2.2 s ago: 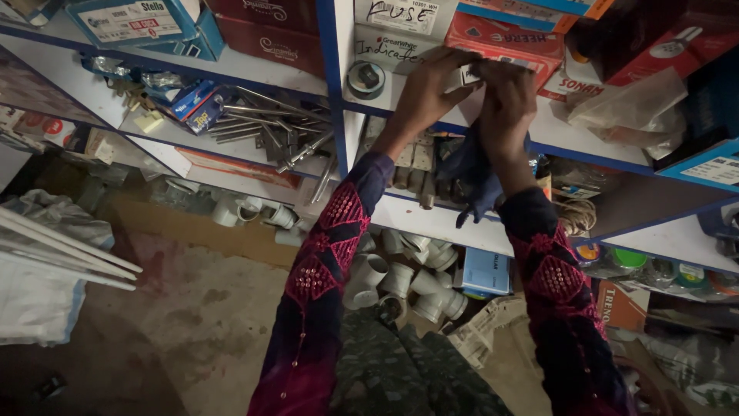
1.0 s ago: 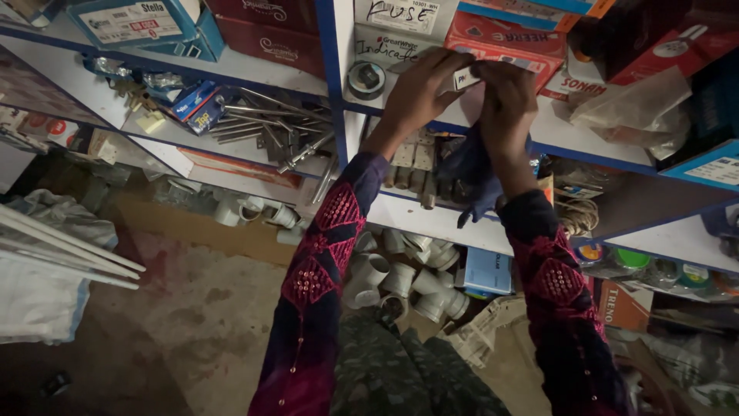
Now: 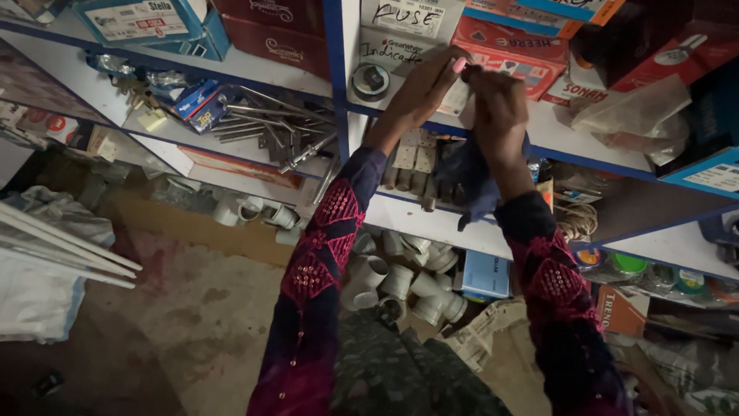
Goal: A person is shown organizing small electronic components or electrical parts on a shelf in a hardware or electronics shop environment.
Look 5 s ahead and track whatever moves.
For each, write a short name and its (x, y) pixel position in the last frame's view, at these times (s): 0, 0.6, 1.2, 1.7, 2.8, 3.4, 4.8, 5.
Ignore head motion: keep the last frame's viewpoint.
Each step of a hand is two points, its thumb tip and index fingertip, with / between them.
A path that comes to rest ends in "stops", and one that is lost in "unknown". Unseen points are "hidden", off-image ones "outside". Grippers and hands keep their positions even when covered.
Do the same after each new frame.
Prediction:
small white and navy box: (457, 90) (451, 85) (446, 75) (448, 82) (452, 84) (442, 91) (435, 81) (433, 82)
left hand: (460, 63)/(468, 59) (444, 51)/(455, 55) (443, 56)/(457, 45) (464, 85)/(467, 41) (467, 81)/(465, 52) (453, 76)/(452, 57) (426, 53)/(446, 45) (424, 51)/(448, 47)
right hand: (475, 92)/(472, 81) (470, 97)/(460, 86) (473, 99)/(466, 89) (479, 96)/(477, 90) (485, 93)/(483, 84) (467, 111)/(457, 95) (466, 123)/(457, 105) (458, 131)/(447, 114)

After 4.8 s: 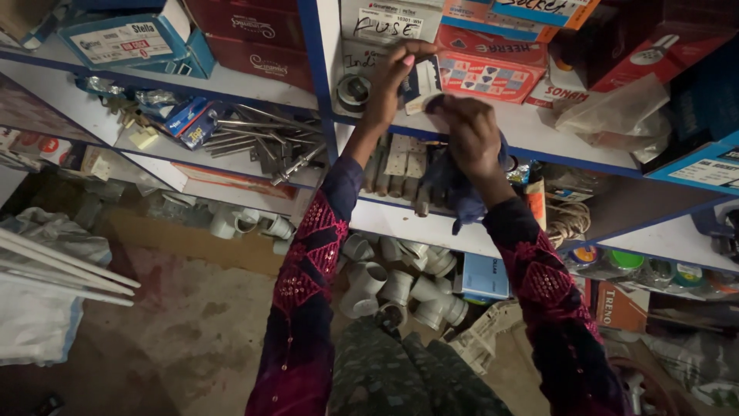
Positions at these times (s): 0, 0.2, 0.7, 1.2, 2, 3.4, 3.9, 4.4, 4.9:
small white and navy box: (421, 84) (419, 85) (422, 81) (429, 82) (430, 94) (441, 101) (431, 93) (427, 90) (423, 87)
left hand: (411, 58)/(431, 49) (408, 56)/(432, 50) (434, 78)/(441, 52) (433, 82)/(437, 47) (430, 59)/(435, 71) (455, 87)/(471, 79) (421, 79)/(458, 66) (416, 75)/(449, 49) (429, 74)/(440, 65)
right hand: (454, 125)/(443, 107) (446, 133)/(434, 116) (455, 119)/(448, 108) (452, 122)/(447, 110) (450, 124)/(444, 112) (457, 107)/(462, 99) (447, 122)/(445, 112) (453, 104)/(457, 95) (454, 110)/(456, 99)

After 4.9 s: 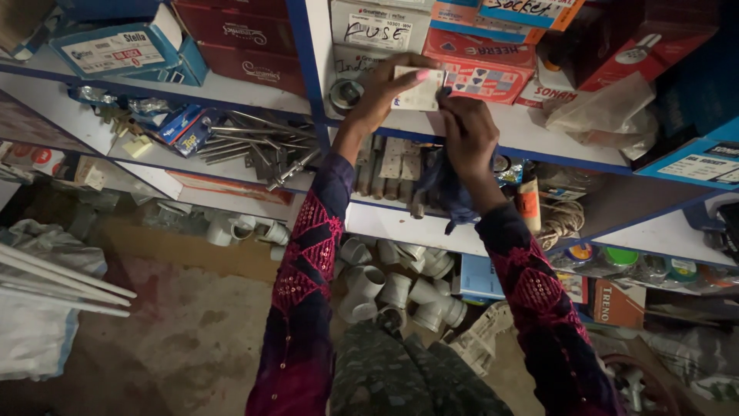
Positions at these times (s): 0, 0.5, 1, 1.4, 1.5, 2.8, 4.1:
small white and navy box: (417, 89) (417, 94) (419, 98) (420, 101) (419, 105) (424, 92) (425, 90)
left hand: (422, 76)/(433, 67) (428, 83)/(432, 82) (432, 87)/(436, 87) (433, 93)/(431, 95) (433, 99)/(431, 99) (433, 95)/(432, 74) (436, 109)/(438, 77)
right hand: (448, 111)/(450, 100) (446, 118)/(446, 109) (449, 120)/(449, 114) (451, 122)/(450, 118) (453, 118)/(453, 115) (454, 117)/(457, 113) (456, 111)/(457, 108)

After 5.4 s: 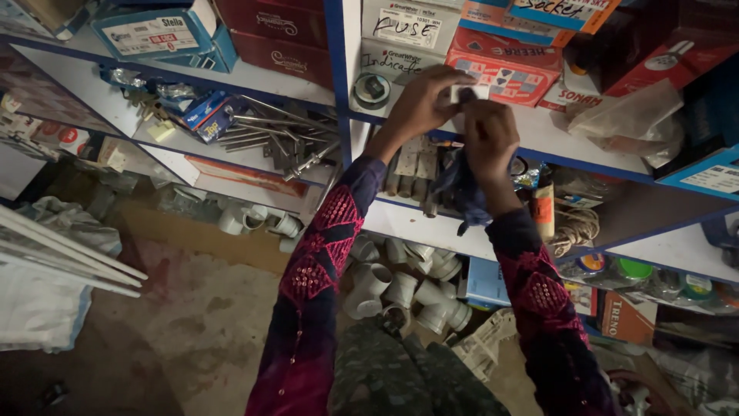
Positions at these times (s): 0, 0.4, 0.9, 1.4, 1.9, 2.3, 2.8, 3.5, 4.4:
small white and navy box: (468, 96) (465, 93) (467, 88) (459, 72) (468, 83) (473, 84) (470, 86) (469, 79) (459, 87)
left hand: (463, 107)/(474, 78) (460, 113)/(477, 52) (466, 109)/(477, 65) (463, 96)/(461, 51) (472, 109)/(469, 60) (472, 91)/(465, 76) (458, 77)/(431, 114) (457, 72)/(445, 101) (452, 105)/(463, 62)
right hand: (467, 113)/(469, 109) (471, 107)/(477, 95) (467, 112)/(466, 98) (470, 104)/(472, 96) (484, 108)/(490, 106) (482, 110)/(486, 106) (467, 115)/(471, 112) (464, 111)/(462, 99) (477, 109)/(470, 101)

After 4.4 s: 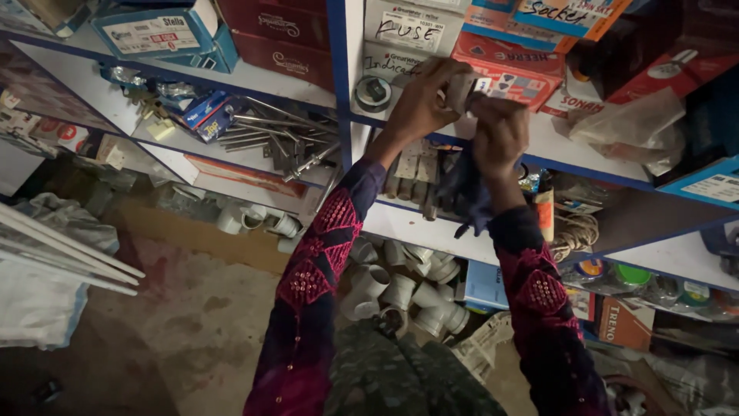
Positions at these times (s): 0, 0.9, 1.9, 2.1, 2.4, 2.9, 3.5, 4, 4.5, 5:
small white and navy box: (466, 92) (470, 95) (485, 87) (482, 85) (486, 88) (471, 94) (469, 102) (472, 102) (473, 103) (477, 106)
left hand: (458, 110)/(471, 68) (466, 112)/(471, 69) (465, 110)/(486, 69) (463, 104)/(476, 62) (459, 101)/(473, 74) (460, 109)/(472, 75) (466, 113)/(476, 82) (464, 115)/(474, 85) (463, 112)/(478, 83) (471, 116)/(486, 86)
right hand: (484, 115)/(477, 107) (483, 105)/(482, 93) (474, 109)/(473, 100) (494, 99)/(499, 93) (487, 107)/(487, 95) (495, 104)/(496, 92) (490, 109)/(489, 96) (481, 118)/(474, 104) (489, 111)/(486, 102) (499, 129)/(499, 126)

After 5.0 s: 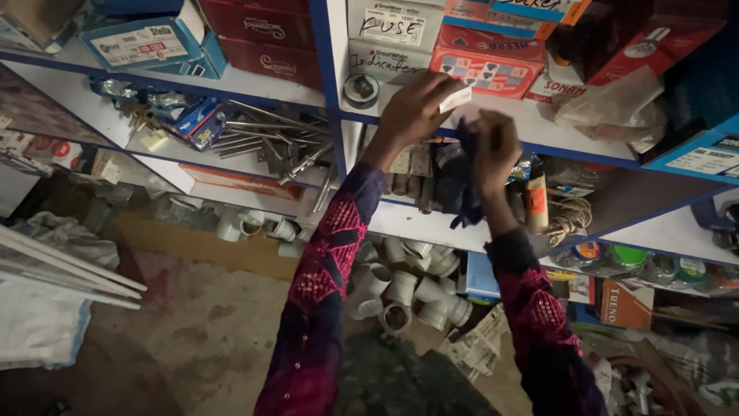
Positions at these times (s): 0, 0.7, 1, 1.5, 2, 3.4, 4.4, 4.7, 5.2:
small white and navy box: (454, 99) (312, 327) (249, 412) outside outside outside outside hidden hidden
dark blue cloth: (464, 179) (390, 253) (294, 401) outside outside outside (298, 372) (314, 333) (355, 318)
left hand: (454, 110)/(465, 79) (303, 331)/(291, 327) (246, 408)/(240, 399) outside outside outside (282, 355)/(275, 360) (302, 311)/(295, 310) (352, 296)/(346, 291)
right hand: (482, 121)/(483, 118) (328, 318)/(328, 306) (271, 413)/(263, 390) outside outside outside (300, 336)/(293, 340) (323, 316)/(316, 321) (355, 316)/(357, 305)

